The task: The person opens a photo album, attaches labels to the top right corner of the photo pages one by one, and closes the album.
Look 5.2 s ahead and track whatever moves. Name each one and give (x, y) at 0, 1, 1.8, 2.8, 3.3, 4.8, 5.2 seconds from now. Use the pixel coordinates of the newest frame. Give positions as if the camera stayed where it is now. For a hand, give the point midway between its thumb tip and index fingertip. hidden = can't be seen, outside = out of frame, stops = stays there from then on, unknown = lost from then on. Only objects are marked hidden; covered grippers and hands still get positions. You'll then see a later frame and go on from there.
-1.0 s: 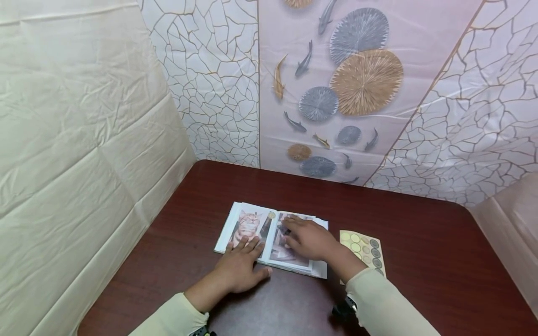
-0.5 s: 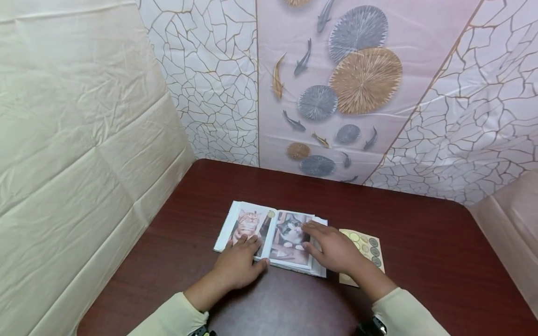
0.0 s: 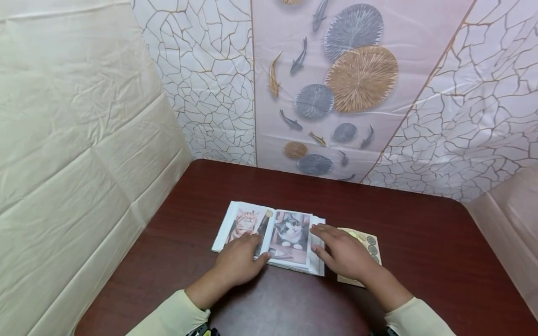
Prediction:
left hand: (271, 244) (294, 244) (313, 257) (334, 270) (341, 276) (350, 260) (352, 258)
right hand: (316, 237) (338, 245) (360, 256) (370, 270) (372, 271) stops

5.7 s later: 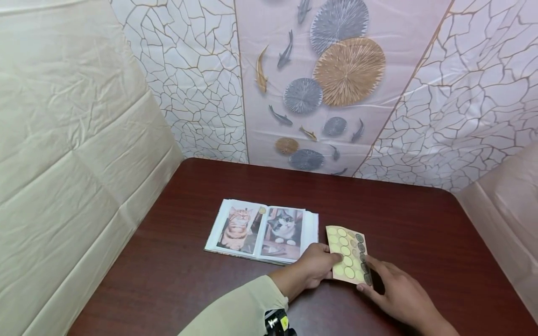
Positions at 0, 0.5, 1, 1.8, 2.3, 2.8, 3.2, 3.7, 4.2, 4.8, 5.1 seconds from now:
left hand: (346, 252) (346, 253) (348, 253) (352, 258) (350, 258) (350, 257) (351, 254) (349, 252) (346, 255) (338, 261) (323, 258)
right hand: (365, 268) (365, 266) (368, 255) (364, 253) (370, 253) (375, 252) (368, 256) (364, 259) stops

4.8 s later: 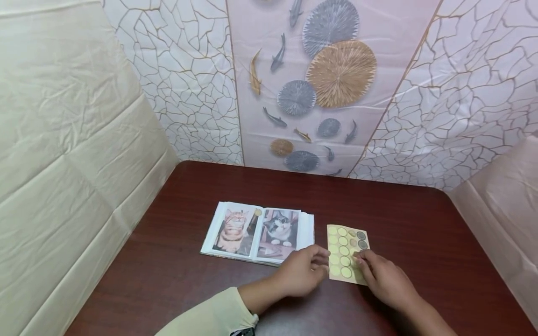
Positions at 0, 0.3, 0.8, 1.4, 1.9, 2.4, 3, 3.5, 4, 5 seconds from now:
round gold sticker: (356, 255) (355, 251) (356, 241) (348, 233) (339, 226) (328, 221) (320, 218) (314, 216) (309, 214) (302, 214)
left hand: (333, 261) (319, 258) (305, 264) (303, 268) unknown
right hand: (359, 257) (359, 255) (360, 244) (353, 235) (344, 227) (336, 222) (327, 219) (321, 217) (316, 215) (309, 214)

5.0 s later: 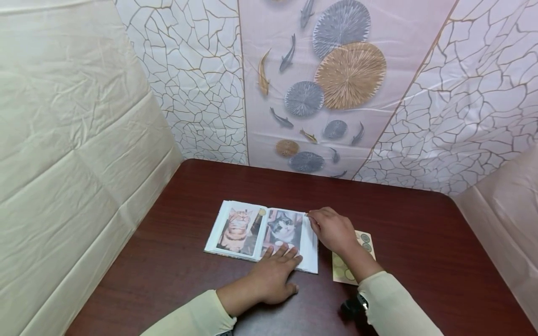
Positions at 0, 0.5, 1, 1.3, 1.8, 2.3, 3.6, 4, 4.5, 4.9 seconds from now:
right hand: (314, 216) (312, 216) (310, 216) (309, 216) (308, 215) (306, 215) (305, 219) (304, 221) (302, 223) (299, 224)

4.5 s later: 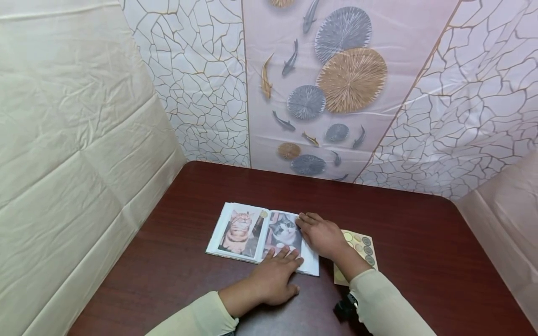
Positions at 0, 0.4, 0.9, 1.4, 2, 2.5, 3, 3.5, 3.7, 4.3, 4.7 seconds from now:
right hand: (303, 225) (300, 226) (302, 227) (311, 228) (319, 236) (322, 243) (321, 248) (314, 257) (309, 261) (306, 265) (306, 265)

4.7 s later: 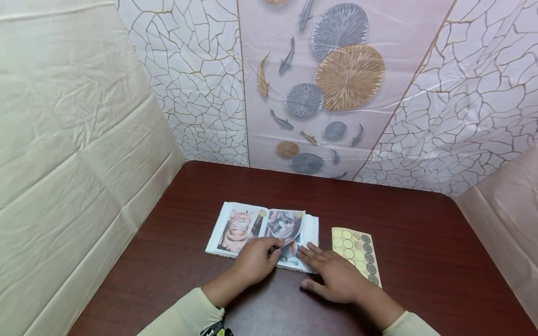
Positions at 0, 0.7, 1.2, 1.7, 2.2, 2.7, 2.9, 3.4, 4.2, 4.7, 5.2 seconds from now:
left hand: (287, 247) (282, 243) (278, 242) (272, 241) (269, 241) (262, 241) (257, 242) (244, 242) (227, 242) stops

